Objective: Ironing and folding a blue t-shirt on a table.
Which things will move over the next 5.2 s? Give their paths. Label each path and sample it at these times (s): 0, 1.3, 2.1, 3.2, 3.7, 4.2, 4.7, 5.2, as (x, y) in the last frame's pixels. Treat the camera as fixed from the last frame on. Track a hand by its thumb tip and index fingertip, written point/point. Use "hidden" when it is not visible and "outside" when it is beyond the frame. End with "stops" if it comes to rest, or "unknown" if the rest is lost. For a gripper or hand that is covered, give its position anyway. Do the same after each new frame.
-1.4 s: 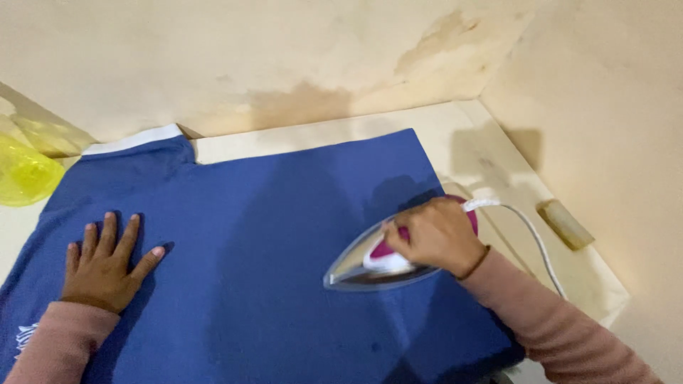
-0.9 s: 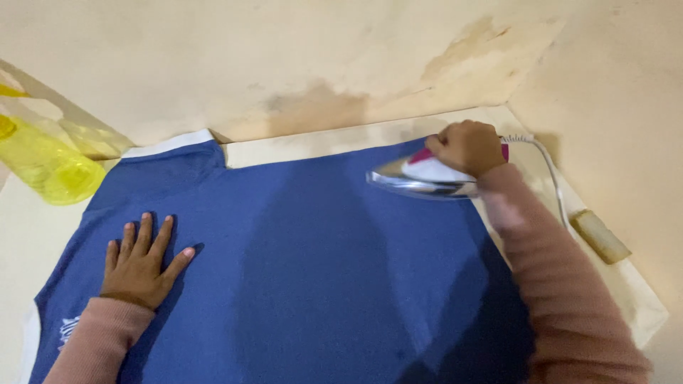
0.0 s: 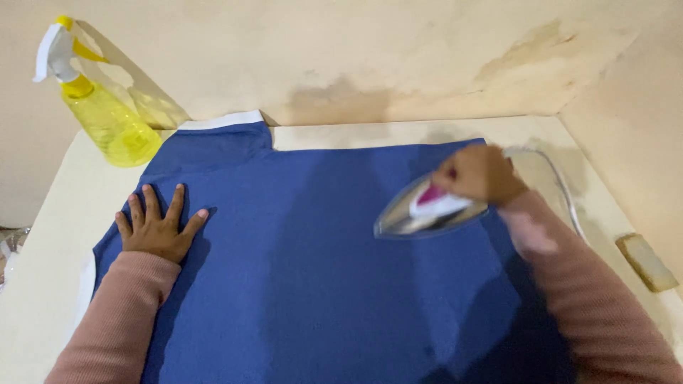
white and magenta iron: (438, 206) (326, 203) (274, 214) (201, 201) (189, 200) (179, 210) (243, 192) (439, 168)
blue t-shirt with white trim: (320, 272) (320, 272) (320, 272) (296, 282) (289, 282) (293, 287) (301, 278) (315, 267)
left hand: (205, 214)/(179, 185) (196, 211)/(165, 185) (177, 205)/(142, 181) (120, 203)/(107, 216) (108, 221)/(104, 239) (107, 243)/(104, 239) (106, 243)/(104, 240) (113, 228)/(91, 218)
right hand: (433, 179)/(443, 177) (306, 168)/(346, 189) (242, 208)/(292, 200) (157, 195)/(205, 177) (147, 186)/(195, 173) (134, 202)/(187, 186) (204, 178)/(253, 170) (418, 141)/(450, 145)

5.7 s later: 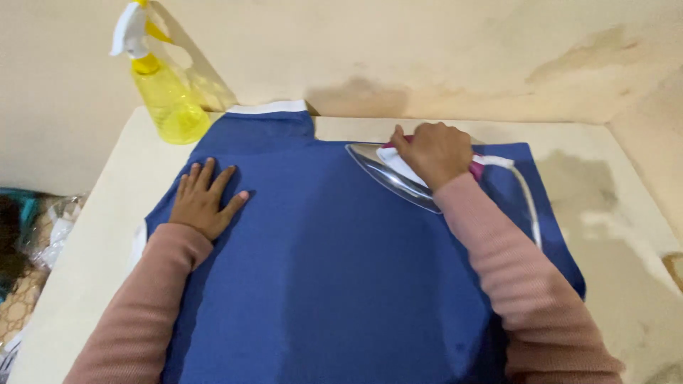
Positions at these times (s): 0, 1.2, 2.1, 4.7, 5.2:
white and magenta iron: (406, 171) (434, 227) (654, 135) (602, 165) (602, 165)
blue t-shirt with white trim: (347, 267) (347, 267) (347, 267) (335, 249) (344, 259)
right hand: (392, 133)/(422, 149) (422, 204)/(450, 213) outside/(667, 146) outside/(591, 382) (633, 339)/(627, 317)

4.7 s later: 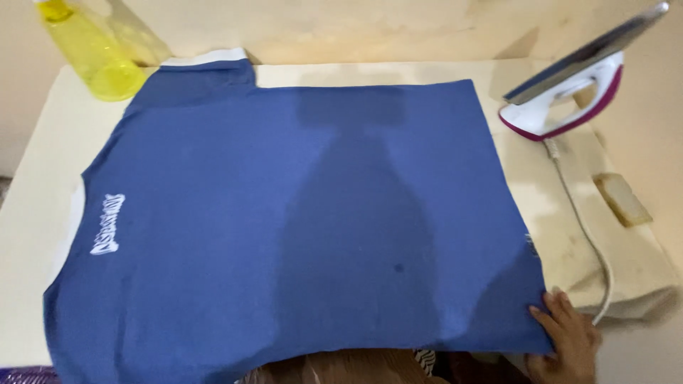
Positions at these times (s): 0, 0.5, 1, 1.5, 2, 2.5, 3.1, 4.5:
blue t-shirt with white trim: (299, 213) (307, 226) (291, 180) (322, 159) (299, 165) (296, 170) (301, 178) (300, 180)
right hand: (534, 341)/(533, 308) (581, 273)/(576, 254) (558, 162)/(549, 164) (528, 171)/(523, 181) (515, 174)/(512, 182) (534, 183)/(530, 195) (525, 202)/(526, 210) (353, 255)/(350, 213)

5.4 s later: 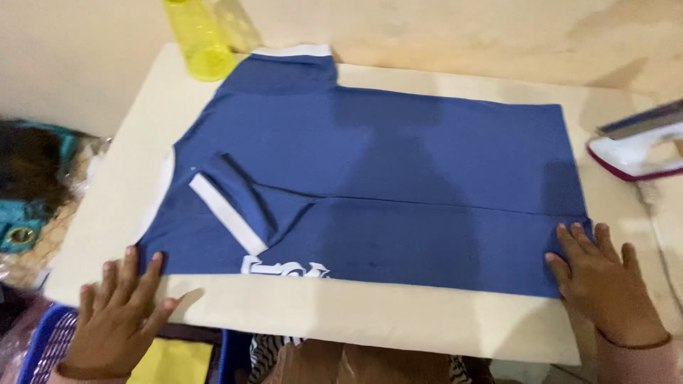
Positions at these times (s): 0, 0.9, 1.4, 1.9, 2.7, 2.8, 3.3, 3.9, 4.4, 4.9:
blue t-shirt with white trim: (368, 187) (359, 188) (395, 191) (379, 188) (353, 186) (353, 186) (353, 186) (362, 187) (357, 194) (362, 215)
left hand: (172, 300)/(158, 252) (226, 255)/(207, 227) (270, 243)/(261, 198) (180, 182)/(214, 180) (194, 194)/(179, 168) (227, 211)/(221, 178) (215, 232)/(201, 196) (127, 264)/(94, 253) (116, 281)/(93, 264) unknown
right hand: (543, 257)/(558, 227) (231, 185)/(242, 177) (252, 129)/(246, 123) (219, 156)/(218, 146) (290, 255)/(285, 207) (314, 261)/(309, 214) (540, 247)/(555, 214) (586, 244)/(594, 289) (597, 260)/(605, 295) (571, 234)/(598, 233)

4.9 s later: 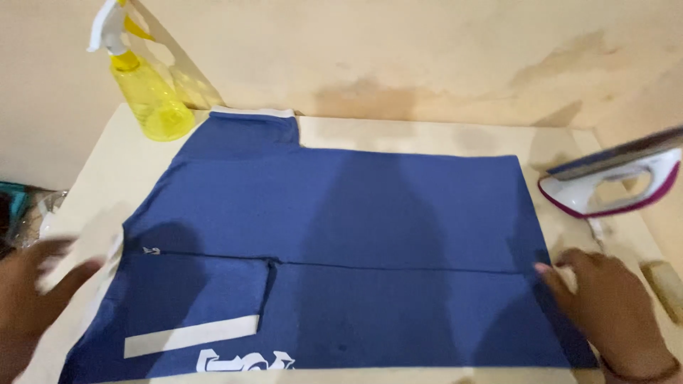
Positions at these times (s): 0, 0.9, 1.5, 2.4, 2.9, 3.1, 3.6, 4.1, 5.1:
blue t-shirt with white trim: (336, 256) (364, 269) (330, 264) (344, 288) (326, 301) (323, 302) (313, 309) (324, 275) (329, 280)
right hand: (540, 268)/(564, 265) (489, 183)/(491, 171) (526, 194)/(536, 192) (532, 280)/(533, 265) (308, 275)/(317, 262) (246, 249)/(271, 245) (249, 240)/(260, 230) (218, 281)/(216, 261) (159, 334)/(147, 310)

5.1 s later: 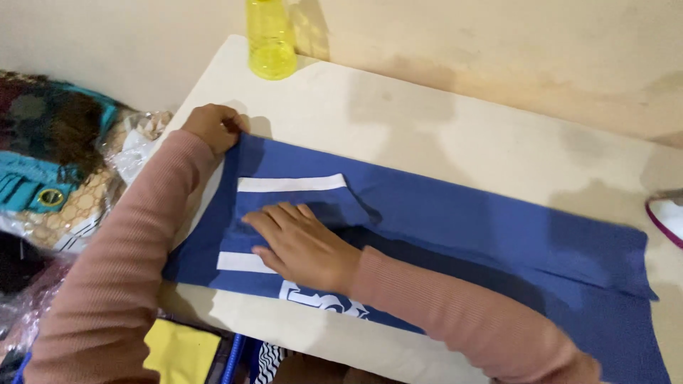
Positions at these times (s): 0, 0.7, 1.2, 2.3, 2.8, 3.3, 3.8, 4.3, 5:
blue t-shirt with white trim: (416, 240) (416, 251) (419, 255) (430, 223) (443, 230) (403, 234) (404, 237) (405, 239) (405, 244)
left hand: (233, 133)/(241, 129) (377, 236)/(381, 213) (367, 221)/(372, 213) (356, 222)/(335, 169) (295, 180)/(289, 141) (239, 134)/(248, 117) (242, 135)/(247, 128) (242, 131)/(252, 128) (381, 218)/(380, 175)
right hand: (263, 245)/(257, 221) (628, 309)/(629, 286) (657, 304)/(660, 291) (381, 250)/(368, 218) (370, 249)/(360, 226) (281, 245)/(268, 224) (260, 220)/(260, 214) (260, 226)/(259, 218) (462, 223)/(482, 192)

